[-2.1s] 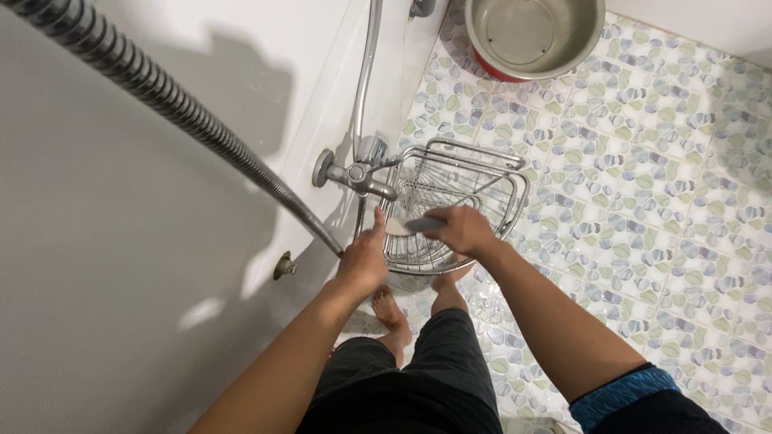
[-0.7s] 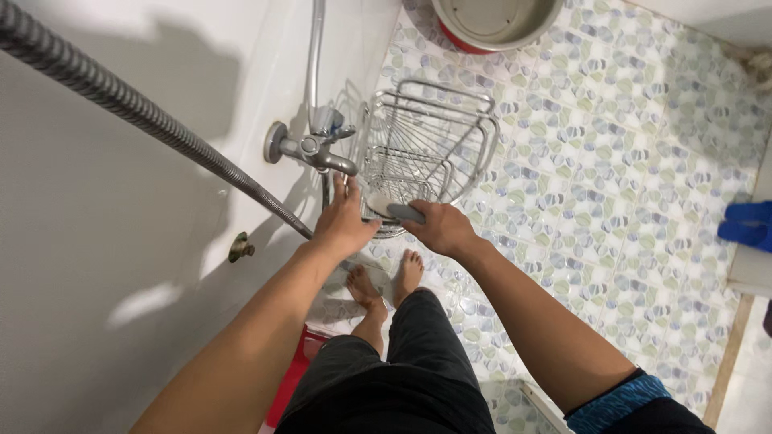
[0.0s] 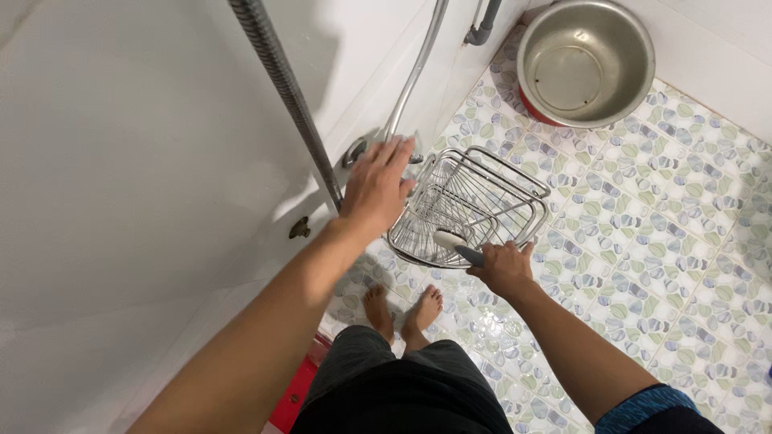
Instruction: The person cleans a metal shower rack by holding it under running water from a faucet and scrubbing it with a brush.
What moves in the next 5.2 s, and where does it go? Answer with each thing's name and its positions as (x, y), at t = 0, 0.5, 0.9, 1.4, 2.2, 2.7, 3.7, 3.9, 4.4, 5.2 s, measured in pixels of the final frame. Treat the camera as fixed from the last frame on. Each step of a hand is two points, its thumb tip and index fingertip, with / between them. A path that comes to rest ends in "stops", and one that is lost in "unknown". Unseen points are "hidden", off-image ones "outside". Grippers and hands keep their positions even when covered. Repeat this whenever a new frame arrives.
metal wire shower rack: (466, 207) (479, 207) (475, 211) (469, 216) (479, 210) (483, 212) stops
gray and white scrub brush: (462, 250) (465, 247) (455, 247) (455, 254) (449, 205) (451, 210) (461, 201) (448, 221) (452, 206) (461, 211)
left hand: (414, 176)/(412, 138) (403, 169)/(400, 173) (409, 168)/(404, 174) (402, 175)/(398, 178) (429, 275)/(422, 241) (429, 271)/(412, 228) (418, 276)/(418, 235) (421, 274)/(419, 233) (422, 271)/(416, 233) (419, 281)/(419, 233)
right hand: (468, 274)/(487, 259) (462, 267)/(486, 261) (450, 269)/(473, 265) (454, 276)/(473, 268) (459, 217)/(467, 226) (458, 214)/(470, 227) (466, 209)/(479, 217) (461, 221)/(475, 233) (455, 207)/(465, 225) (467, 221)/(485, 225)

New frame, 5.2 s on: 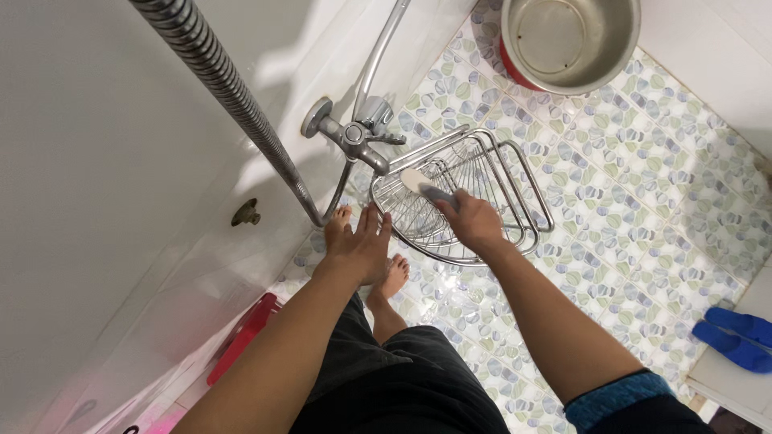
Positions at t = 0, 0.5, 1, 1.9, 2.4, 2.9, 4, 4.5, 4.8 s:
metal wire shower rack: (458, 197) (463, 195) (452, 189) (450, 188) (450, 189) (448, 190) (446, 187) (447, 181) (454, 186)
gray and white scrub brush: (429, 190) (422, 194) (400, 198) (414, 195) (416, 188) (423, 197) (434, 229) (446, 236) (421, 229)
left hand: (380, 265)/(384, 213) (412, 235)/(385, 213) (401, 209)/(397, 191) (400, 257)/(397, 217) (391, 262)/(396, 222) (393, 261)/(393, 220) (408, 255)/(403, 222) (412, 231)/(397, 210) (398, 205)/(388, 180)
right hand: (435, 202)/(453, 207) (430, 205)/(446, 214) (409, 207)/(415, 235) (416, 198)/(432, 205) (420, 196)/(436, 206) (429, 207)/(446, 218) (452, 234)/(464, 244) (457, 245)/(470, 259) (430, 243)/(434, 257)

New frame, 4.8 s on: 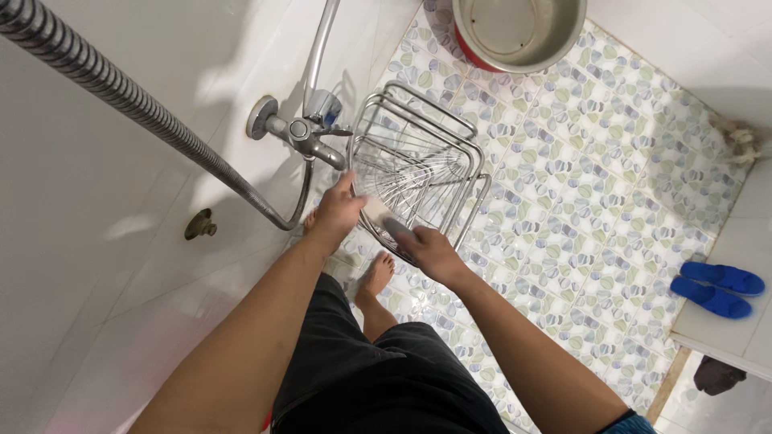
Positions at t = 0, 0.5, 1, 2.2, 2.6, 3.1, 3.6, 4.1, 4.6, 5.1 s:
metal wire shower rack: (417, 175) (407, 177) (411, 177) (411, 187) (409, 185) (414, 180) (423, 170) (432, 187) stops
gray and white scrub brush: (390, 222) (386, 203) (393, 170) (384, 164) (447, 222) (434, 222) (398, 200) (398, 176) (372, 176) (368, 153)
left hand: (364, 200)/(352, 176) (368, 256)/(357, 219) (353, 262)/(357, 221) (361, 267)/(362, 229) (451, 303)/(449, 261) (421, 277)/(424, 258) (355, 221)/(352, 199) (363, 215)/(358, 169) (370, 194)/(354, 166) (357, 219)/(351, 178)
right hand: (400, 235)/(406, 248) (388, 210)/(406, 221) (394, 182)/(417, 201) (391, 184)/(417, 180) (459, 239)/(475, 221) (449, 244)/(463, 222) (398, 233)/(418, 227) (393, 203)/(399, 210) (380, 205)/(378, 211) (364, 178)/(372, 190)

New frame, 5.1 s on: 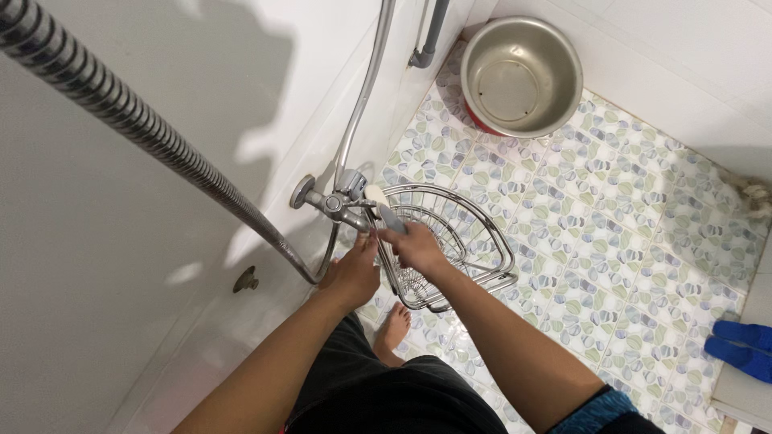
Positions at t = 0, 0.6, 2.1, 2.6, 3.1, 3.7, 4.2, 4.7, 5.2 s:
metal wire shower rack: (440, 244) (439, 248) (422, 244) (426, 240) (433, 246) (432, 238) (436, 244) (434, 246) (411, 262)
gray and white scrub brush: (385, 211) (395, 233) (378, 238) (413, 273) (384, 224) (398, 267) (379, 232) (401, 226) (388, 239)
left hand: (375, 270)/(370, 233) (377, 292)/(376, 261) (352, 293)/(343, 270) (374, 284)/(369, 247) (366, 301)/(374, 253) (371, 298)/(371, 246) (370, 305)/(375, 254) (400, 280)/(394, 266) (364, 285)/(351, 255)
right hand: (381, 233)/(388, 244) (394, 259)/(416, 258) (386, 262)/(403, 247) (418, 294)/(436, 299) (379, 234)/(390, 247) (396, 289)/(415, 293) (377, 245)/(402, 242) (405, 242)/(418, 250) (395, 257)/(411, 259)

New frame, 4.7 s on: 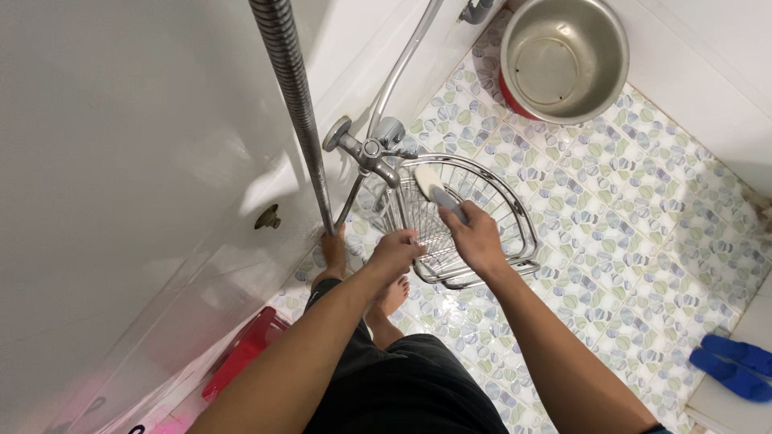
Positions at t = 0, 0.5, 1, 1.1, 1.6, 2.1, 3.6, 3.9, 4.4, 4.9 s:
metal wire shower rack: (464, 221) (438, 232) (425, 268) (428, 267) (425, 270) (427, 268) (433, 256) (434, 262) (435, 260) (432, 247)
gray and white scrub brush: (439, 194) (424, 205) (418, 204) (417, 205) (420, 193) (423, 201) (490, 232) (491, 258) (482, 229) (477, 203)
left hand: (426, 249)/(418, 235) (388, 249)/(376, 217) (387, 251)/(381, 215) (390, 247)/(383, 214) (397, 247)/(401, 217) (389, 244)/(402, 211) (400, 245)/(403, 201) (407, 248)/(402, 204) (396, 251)/(389, 228) (399, 238)/(387, 222)
right hand: (442, 211)/(452, 221) (430, 224)/(443, 229) (420, 218)/(434, 224) (416, 217)/(430, 225) (420, 210)/(422, 225) (416, 221)/(426, 229) (488, 249)/(500, 258) (475, 277)/(481, 294) (472, 253)/(480, 258) (469, 228)/(476, 235)

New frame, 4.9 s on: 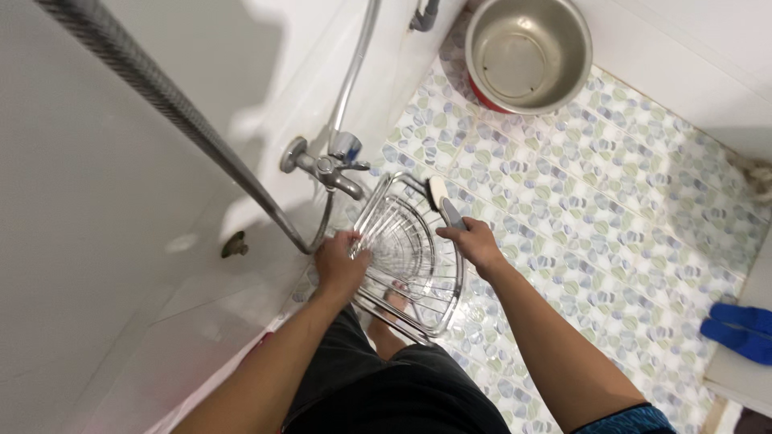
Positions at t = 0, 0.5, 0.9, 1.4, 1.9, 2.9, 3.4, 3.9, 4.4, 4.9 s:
metal wire shower rack: (404, 256) (415, 236) (411, 236) (410, 230) (414, 240) (419, 227) (416, 229) (418, 229) (422, 233) (418, 225)
gray and white scrub brush: (445, 205) (465, 208) (472, 214) (461, 215) (453, 233) (348, 236) (362, 220) (390, 180) (405, 188) (386, 200)
left hand: (368, 252)/(355, 237) (405, 210)/(397, 195) (415, 210)/(404, 190) (406, 288)/(383, 243) (358, 278)/(345, 241) (337, 256)/(336, 248) (344, 256)/(343, 230) (351, 267)/(352, 226) (360, 281)/(355, 230) (358, 260)/(349, 222)
right hand: (440, 231)/(449, 237) (459, 236)/(456, 237) (464, 240)/(463, 239) (450, 241)/(454, 243) (447, 258)/(451, 257) (364, 265)/(377, 250) (371, 240)/(391, 233) (394, 202)/(416, 198) (404, 212)/(414, 215) (382, 217)/(382, 226)

